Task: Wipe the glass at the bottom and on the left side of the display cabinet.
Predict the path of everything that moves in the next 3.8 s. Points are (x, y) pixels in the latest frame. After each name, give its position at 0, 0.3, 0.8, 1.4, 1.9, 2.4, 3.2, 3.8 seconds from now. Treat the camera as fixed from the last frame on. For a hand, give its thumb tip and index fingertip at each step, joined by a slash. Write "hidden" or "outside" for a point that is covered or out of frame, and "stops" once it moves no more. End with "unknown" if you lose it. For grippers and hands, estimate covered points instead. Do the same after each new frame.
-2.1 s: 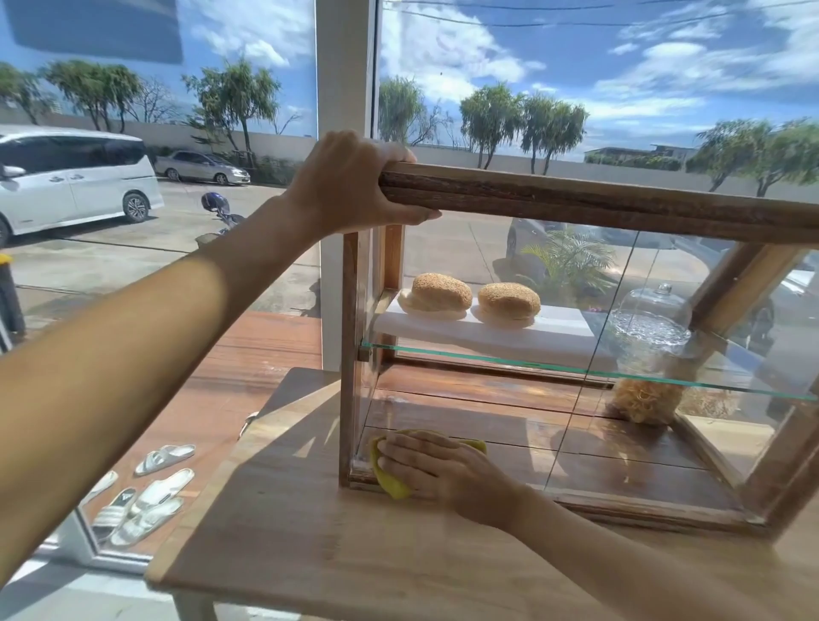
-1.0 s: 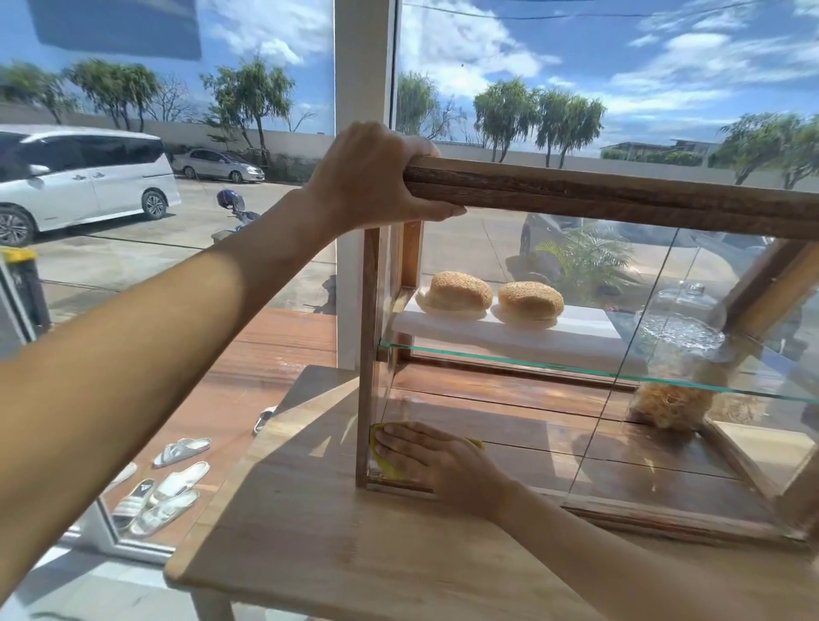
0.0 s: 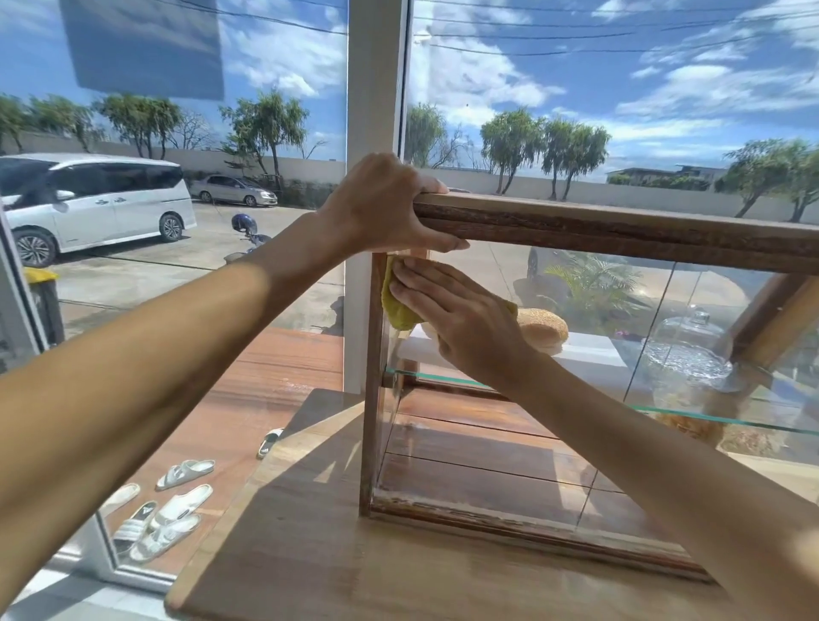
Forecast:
yellow cleaning rag: (407, 301) (406, 362) (403, 467) (458, 392) (449, 468) (444, 528) (566, 535) (523, 559)
left hand: (475, 235)/(449, 196) (475, 234)/(452, 194) (475, 233)/(455, 193) (488, 243)/(458, 198) (491, 245)/(459, 200) (486, 244)/(455, 200) (492, 235)/(454, 192) (488, 247)/(443, 212)
right hand: (433, 324)/(401, 279) (427, 366)/(395, 345) (410, 468)/(385, 456) (471, 393)/(448, 371) (460, 464)/(433, 450) (455, 526)/(428, 512) (589, 545)/(572, 487) (531, 564)/(574, 521)

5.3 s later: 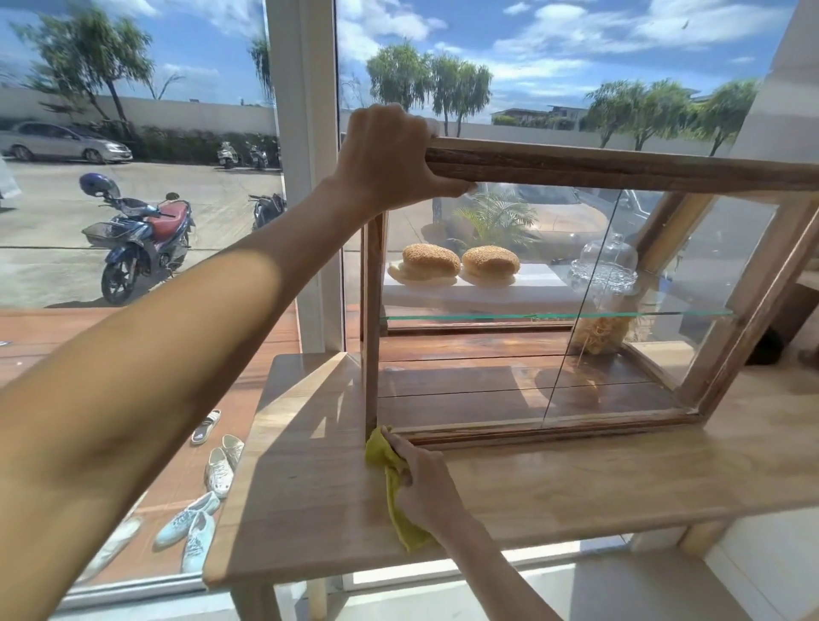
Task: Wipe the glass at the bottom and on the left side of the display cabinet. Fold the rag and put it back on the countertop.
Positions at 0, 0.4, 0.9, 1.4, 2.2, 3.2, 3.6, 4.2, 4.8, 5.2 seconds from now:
yellow cleaning rag: (394, 487) (397, 419) (396, 453) (400, 453) (522, 440) (455, 461) (498, 323) (497, 232) (472, 303) (551, 330)
left hand: (478, 178)/(419, 158) (477, 179)/(416, 162) (476, 175)/(418, 154) (475, 175)/(421, 153) (476, 176)/(418, 149) (478, 187)/(413, 158) (457, 183)/(436, 134) (474, 188)/(469, 179) (498, 211)/(499, 211) (586, 229)/(582, 229)
right hand: (407, 472)/(380, 428) (413, 434)/(393, 387) (416, 461)/(377, 421) (422, 455)/(381, 426) (528, 487)/(518, 430) (467, 493)/(461, 458) (519, 335)/(518, 298) (524, 233)/(524, 196) (514, 268)/(510, 233) (589, 311)/(549, 302)

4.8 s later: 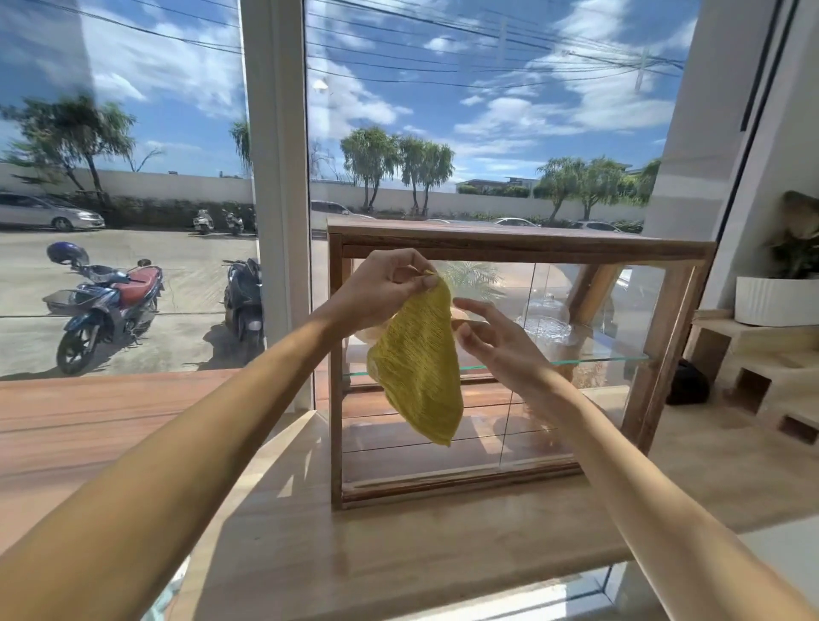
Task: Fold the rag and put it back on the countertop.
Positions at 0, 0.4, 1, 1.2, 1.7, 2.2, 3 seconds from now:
yellow cleaning rag: (420, 359) (487, 378) (648, 370) (709, 382) (797, 486) (722, 468) (729, 480)
left hand: (436, 285)/(437, 284) (505, 297)/(503, 297) (626, 320)/(625, 322) (680, 349)/(689, 352) (727, 445)/(732, 451) (672, 431)/(660, 428) (732, 473)/(683, 445)
right hand: (450, 329)/(449, 301) (513, 361)/(489, 355) (673, 349)/(675, 344) (731, 360)/(732, 353) (783, 431)/(781, 440) (710, 428)/(712, 425) (729, 465)/(716, 438)

